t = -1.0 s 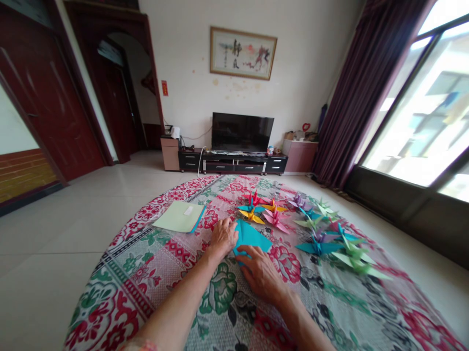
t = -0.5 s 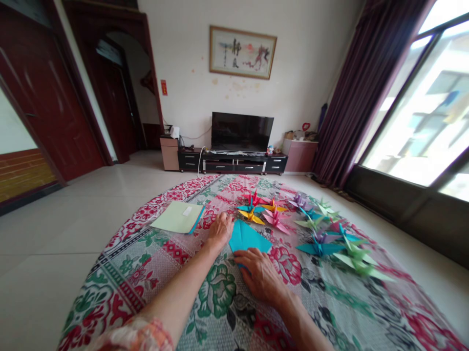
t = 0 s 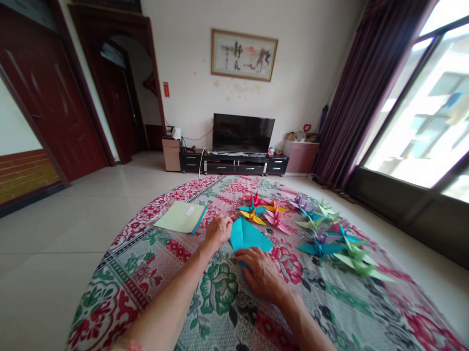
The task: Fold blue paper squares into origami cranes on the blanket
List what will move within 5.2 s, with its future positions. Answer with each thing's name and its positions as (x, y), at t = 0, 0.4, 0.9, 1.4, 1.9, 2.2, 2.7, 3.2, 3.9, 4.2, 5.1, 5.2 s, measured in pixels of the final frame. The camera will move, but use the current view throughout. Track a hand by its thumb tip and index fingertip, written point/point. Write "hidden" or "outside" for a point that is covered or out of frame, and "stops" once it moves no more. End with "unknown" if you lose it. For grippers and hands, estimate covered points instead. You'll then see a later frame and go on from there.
blue origami paper: (248, 237) (249, 238) (248, 240) (248, 242) (249, 243) (249, 243) (250, 244) (250, 244) (253, 250) (254, 248) (259, 245) (259, 245)
left hand: (229, 223)/(231, 224) (234, 242)/(234, 236) (235, 250)/(236, 236) (239, 260)/(237, 237) (242, 267)/(237, 237) (244, 269)/(237, 239) (246, 271)/(238, 238) (246, 272)/(237, 238) (240, 275)/(248, 252) (236, 263)/(251, 254) (249, 253)/(248, 261) (249, 255)/(247, 261)
right hand: (245, 267)/(235, 262) (245, 266)/(234, 253) (249, 272)/(234, 263) (257, 281)/(239, 275) (259, 282)/(240, 278) (259, 281)/(241, 280) (257, 281)/(243, 287) (266, 250)/(271, 235) (279, 257)/(266, 243) (275, 260)/(266, 259) (269, 253)/(269, 236) (267, 250)/(269, 233)

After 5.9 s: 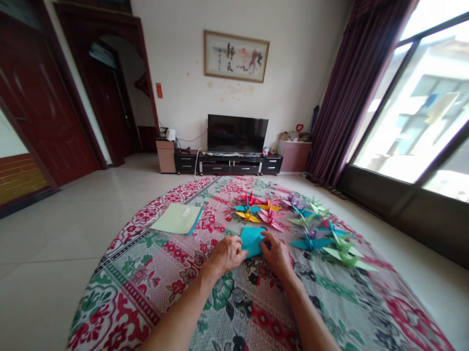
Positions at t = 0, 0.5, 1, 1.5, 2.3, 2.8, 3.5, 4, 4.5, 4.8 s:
left hand: (246, 252)/(241, 259) (244, 252)/(242, 254) (245, 255)/(255, 248) stops

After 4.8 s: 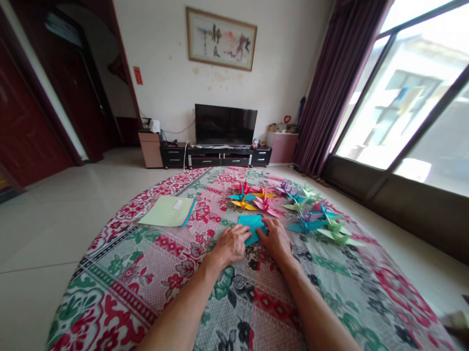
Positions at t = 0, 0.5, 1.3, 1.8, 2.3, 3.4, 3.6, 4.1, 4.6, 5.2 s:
left hand: (244, 243)/(253, 236) (243, 243)/(253, 235) (243, 243)/(252, 235) (243, 244)/(253, 235) (244, 244)/(253, 236) (234, 241)/(244, 240) (232, 241)/(235, 244) (235, 252)/(229, 255) (232, 251)/(227, 257) (230, 254)/(226, 259)
right hand: (260, 229)/(261, 220) (260, 229)/(269, 226) (260, 228)/(268, 227) (260, 229)/(268, 227) (266, 229)/(270, 229) (249, 232)/(246, 231) stops

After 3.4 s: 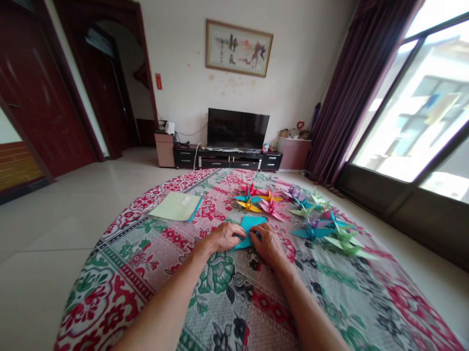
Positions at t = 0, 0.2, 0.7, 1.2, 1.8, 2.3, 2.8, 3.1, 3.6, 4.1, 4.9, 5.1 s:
left hand: (237, 240)/(248, 240) (235, 240)/(238, 243) (238, 250)/(231, 252) (234, 249)/(229, 254) (232, 252)/(228, 256) (232, 249)/(227, 255) (235, 244)/(238, 246) (240, 244)/(237, 248) (240, 249)/(239, 246) (238, 251)/(239, 246) (232, 251)/(240, 247) (232, 251)/(241, 247)

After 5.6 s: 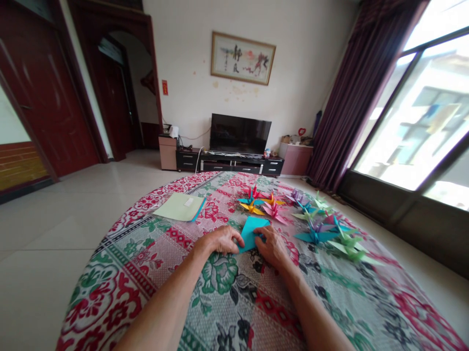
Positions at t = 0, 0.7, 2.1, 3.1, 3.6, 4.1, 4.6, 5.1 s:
right hand: (259, 237)/(253, 232) (250, 239)/(253, 232) (250, 238)/(252, 232) (250, 239)/(252, 233) (250, 238)/(252, 233) (247, 246)/(252, 231) (250, 246)/(254, 231) (262, 240)/(268, 231)

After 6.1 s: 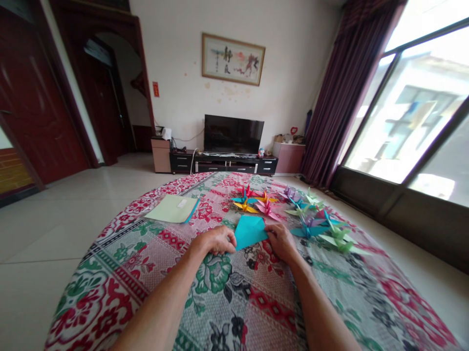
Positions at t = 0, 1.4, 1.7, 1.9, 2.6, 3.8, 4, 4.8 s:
blue origami paper: (249, 231) (237, 233) (235, 234) (235, 232) (231, 223) (244, 219) (246, 219) (237, 212)
left hand: (233, 252)/(235, 249) (227, 213)/(229, 213) (226, 210)/(228, 213) (223, 210)/(226, 218) (221, 212)/(220, 205) (223, 226)/(228, 222) (225, 221)/(231, 226) (229, 224)/(230, 215)
right hand: (270, 232)/(264, 229) (258, 234)/(253, 233) (253, 232)/(250, 232) (255, 230)/(252, 231) (241, 228)/(248, 211) (256, 222)/(256, 219) (258, 222)/(258, 218) (259, 219)/(264, 216)

